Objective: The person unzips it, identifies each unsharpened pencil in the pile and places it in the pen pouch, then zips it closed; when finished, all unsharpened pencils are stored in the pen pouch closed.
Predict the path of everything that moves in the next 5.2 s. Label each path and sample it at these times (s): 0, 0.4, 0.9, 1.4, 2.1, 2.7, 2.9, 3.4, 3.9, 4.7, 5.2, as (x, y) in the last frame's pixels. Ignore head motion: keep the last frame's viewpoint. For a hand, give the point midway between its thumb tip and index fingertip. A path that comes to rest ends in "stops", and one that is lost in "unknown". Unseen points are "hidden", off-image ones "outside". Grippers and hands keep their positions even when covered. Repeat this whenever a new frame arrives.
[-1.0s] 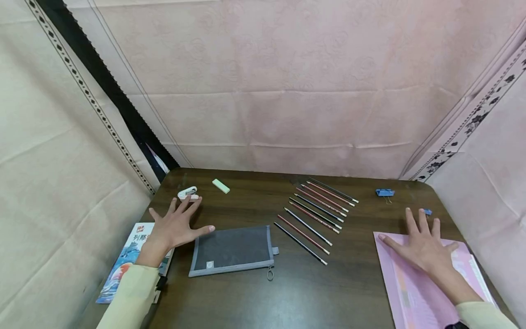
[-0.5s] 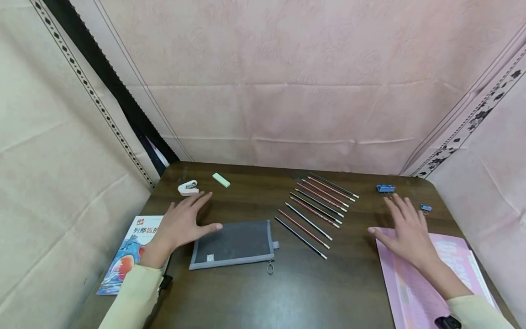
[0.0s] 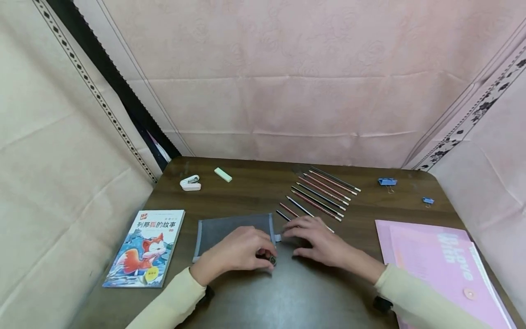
gray mesh zipper pen pouch: (230, 232) (233, 232) (235, 232) (238, 233) (254, 210) (259, 203) (256, 214) (252, 233) (245, 236) (241, 219) (240, 219)
left hand: (270, 260) (270, 270) (268, 261) (250, 235) (217, 213) (203, 211) (209, 220) (254, 231) (242, 221) (247, 206) (246, 207)
right hand: (289, 242) (272, 250) (270, 252) (268, 234) (290, 214) (305, 206) (301, 205) (279, 206) (284, 196) (340, 171) (338, 177)

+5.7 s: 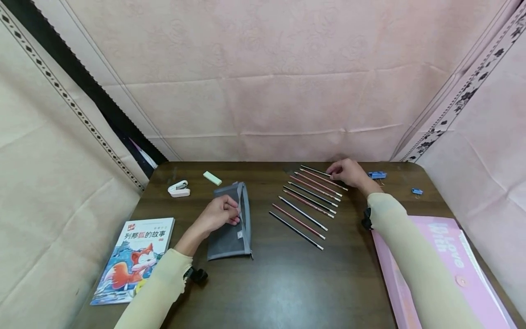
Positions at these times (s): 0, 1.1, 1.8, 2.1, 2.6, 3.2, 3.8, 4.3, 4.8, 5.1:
gray mesh zipper pen pouch: (232, 224) (236, 222) (241, 218) (240, 218) (240, 219) (241, 210) (242, 212) stops
dark green pencil: (325, 175) (284, 182) (255, 200) (251, 204) (246, 201) hidden hidden hidden hidden hidden
left hand: (237, 209) (241, 206) (243, 202) (243, 201) (240, 200) (229, 195) (232, 196) stops
right hand: (328, 175) (282, 186) (251, 209) (248, 210) (252, 204) (286, 184) (318, 172) (309, 183) stops

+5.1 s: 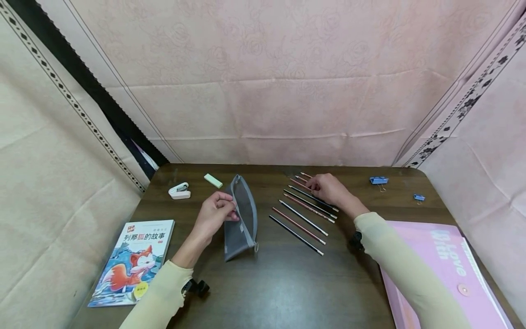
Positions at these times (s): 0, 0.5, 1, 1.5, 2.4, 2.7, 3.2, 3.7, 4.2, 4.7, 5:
red striped pencil: (314, 191) (304, 185) (285, 193) (258, 202) (251, 205) (250, 207) hidden hidden hidden hidden hidden
black striped pencil: (310, 204) (310, 204) (310, 204) (310, 204) (310, 204) (310, 204) (310, 204) (310, 204) (308, 204) (307, 205) (303, 195)
left hand: (233, 202) (234, 203) (238, 204) stops
right hand: (308, 190) (301, 184) (278, 182) (254, 192) (248, 204) (248, 205) (265, 197) (301, 194) (305, 201) (305, 200) (302, 192)

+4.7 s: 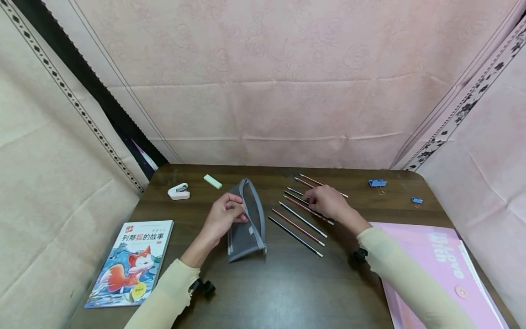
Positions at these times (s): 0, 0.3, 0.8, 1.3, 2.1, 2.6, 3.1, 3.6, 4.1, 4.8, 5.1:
black striped pencil: (309, 205) (305, 195) (290, 191) (263, 204) (252, 210) hidden hidden hidden hidden hidden hidden
red striped pencil: (298, 227) (298, 227) (298, 227) (298, 227) (298, 227) (298, 227) (297, 227) (296, 226) (296, 226) (279, 203) (271, 201)
right hand: (304, 202) (302, 194) (286, 187) (261, 199) (256, 206) (286, 199) (290, 218) (288, 223) (288, 222) (276, 198) (270, 195)

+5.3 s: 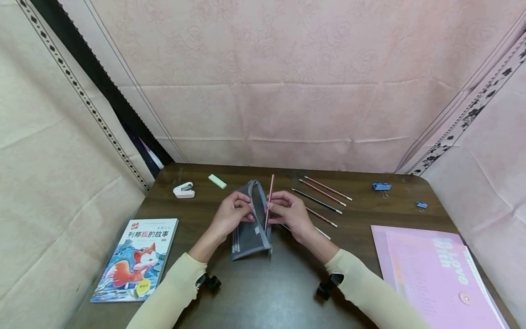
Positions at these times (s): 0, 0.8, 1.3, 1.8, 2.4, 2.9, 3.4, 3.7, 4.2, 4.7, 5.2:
dark blue pencil: (299, 238) (299, 238) (299, 238) (299, 238) (299, 237) (295, 232) (287, 210) (279, 205) (264, 209) (258, 214) (259, 216)
right hand: (267, 201) (257, 205) (269, 201) (285, 219) (289, 231) (288, 225) (281, 204) (276, 198) (262, 205) stops

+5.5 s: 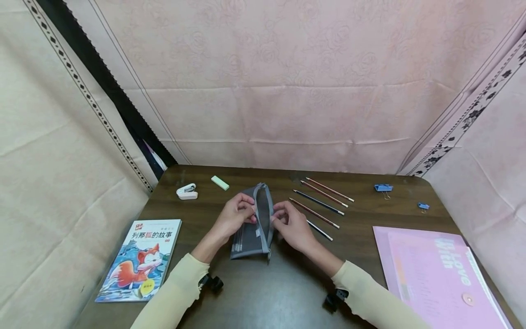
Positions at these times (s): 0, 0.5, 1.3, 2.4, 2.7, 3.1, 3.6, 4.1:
gray mesh zipper pen pouch: (254, 223) (256, 221) (255, 218) (252, 209) (253, 209) (250, 207) (247, 208) (244, 219)
left hand: (253, 205) (252, 203) (250, 201) (261, 242) (260, 239) (254, 235) (248, 239) (215, 247)
right hand: (270, 214) (267, 250) (270, 245) (266, 239) (266, 235) (261, 228) (260, 206) (274, 201)

